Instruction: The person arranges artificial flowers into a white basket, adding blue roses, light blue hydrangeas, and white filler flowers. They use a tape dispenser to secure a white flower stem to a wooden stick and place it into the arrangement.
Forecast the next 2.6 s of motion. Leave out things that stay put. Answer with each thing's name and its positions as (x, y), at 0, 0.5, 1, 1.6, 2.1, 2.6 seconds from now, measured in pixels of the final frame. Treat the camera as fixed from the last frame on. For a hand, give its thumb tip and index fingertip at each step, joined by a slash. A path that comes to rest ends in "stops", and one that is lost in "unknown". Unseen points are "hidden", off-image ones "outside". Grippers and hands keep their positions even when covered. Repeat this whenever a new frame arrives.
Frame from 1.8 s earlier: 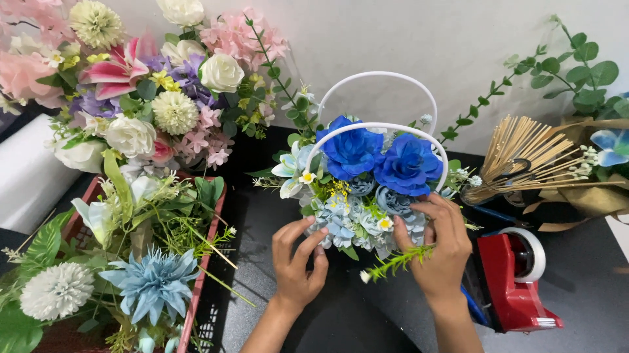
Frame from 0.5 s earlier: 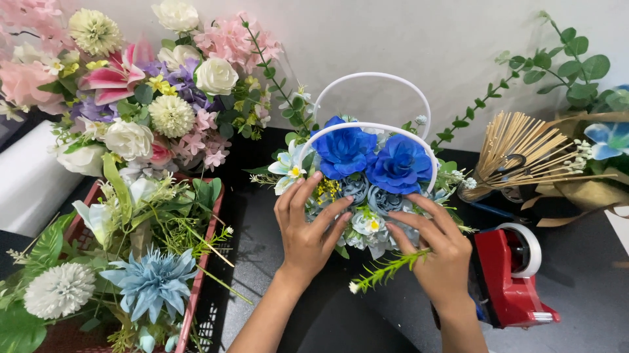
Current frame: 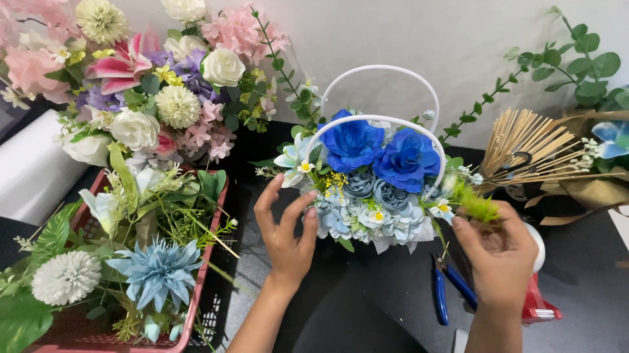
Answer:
green sprig with white bud on a stick: (474, 203) (586, 199) (601, 212) (565, 195) (516, 173) (313, 250)
left hand: (310, 209)/(314, 195) (284, 221)/(279, 202) (271, 218)/(265, 203) (267, 216)/(267, 202) (261, 216)/(264, 205) (255, 214)/(257, 205)
right hand: (456, 220)/(468, 207) (552, 220)/(530, 207) (572, 227)/(551, 200) (506, 235)/(492, 226) (481, 228)/(470, 217) (314, 305)/(306, 290)

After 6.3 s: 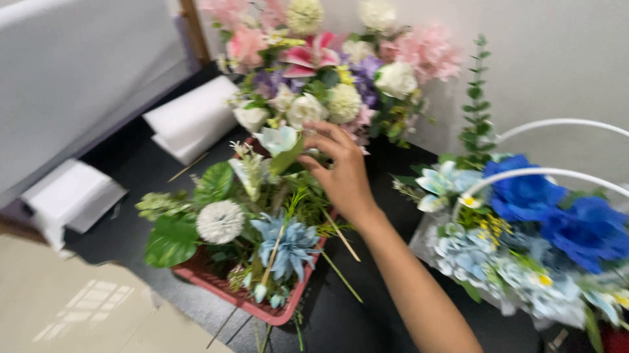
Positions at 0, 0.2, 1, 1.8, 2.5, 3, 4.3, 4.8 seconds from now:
white and light blue lily stem: (280, 143) (286, 141) (363, 187) (427, 313) outside outside outside (609, 202)
right hand: (299, 158)/(301, 151) (321, 148)/(324, 147) (406, 220)/(418, 214) (511, 352)/(562, 329) outside outside (605, 213)/(593, 212) (604, 231)/(597, 219)

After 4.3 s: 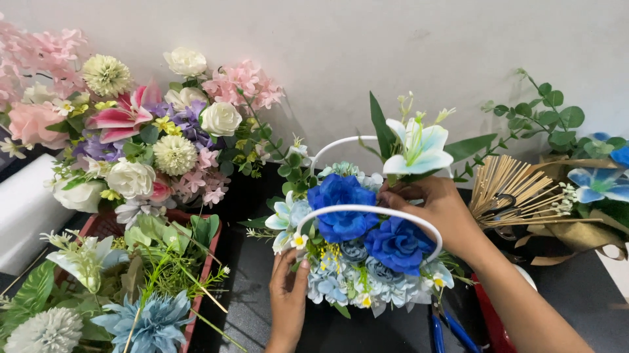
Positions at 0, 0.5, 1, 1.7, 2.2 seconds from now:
white and light blue lily stem: (415, 152) (412, 179) (378, 209) (382, 210) (383, 212)
left hand: (305, 263)/(308, 251) (299, 266)/(303, 258) (291, 285)/(292, 278) (290, 289)/(291, 281) (289, 293)/(289, 286)
right hand: (383, 197)/(381, 197) (395, 209)/(391, 200) (375, 232)/(368, 221) (364, 237)/(360, 223) (342, 231)/(335, 206)

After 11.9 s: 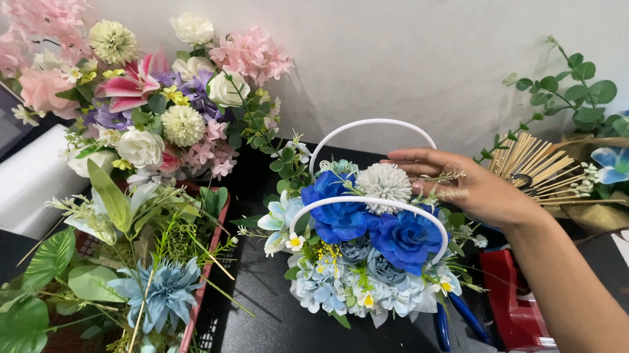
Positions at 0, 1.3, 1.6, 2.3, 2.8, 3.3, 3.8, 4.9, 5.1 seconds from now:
white pompom flower stem: (382, 187) hidden outside (366, 302) (378, 290) (352, 273) (354, 275) (354, 266) (361, 257)
white basket of blue flowers: (364, 250) (364, 250) (364, 250) (363, 212) (368, 191) stops

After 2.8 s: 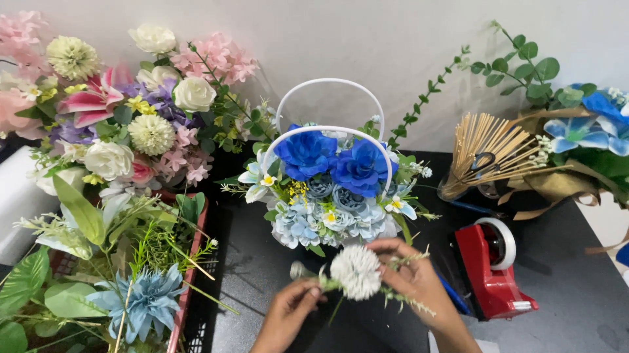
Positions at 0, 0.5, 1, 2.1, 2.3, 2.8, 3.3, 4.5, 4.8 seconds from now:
white pompom flower stem: (356, 272) (333, 260) (335, 262) (337, 255) (342, 245) (347, 231) (347, 195) (362, 193) (360, 194)
thin wooden stick: hidden hidden hidden hidden hidden (554, 177) (420, 277) (361, 296) (354, 298)
left hand: (316, 289)/(329, 286) (331, 302)/(334, 294) (336, 308)/(339, 301) (324, 269)/(326, 258) (332, 262)/(334, 248) (344, 259)/(344, 260) (351, 270)/(356, 254) (364, 271)/(367, 259) (359, 271)/(363, 259)
right hand: (374, 269)/(367, 250) (409, 265)/(380, 238) (446, 249)/(443, 245) (485, 183)/(487, 182) (474, 177)/(483, 162) (542, 169)/(545, 166) (438, 245)/(432, 229) (361, 279)/(358, 273) (355, 280)/(352, 275)

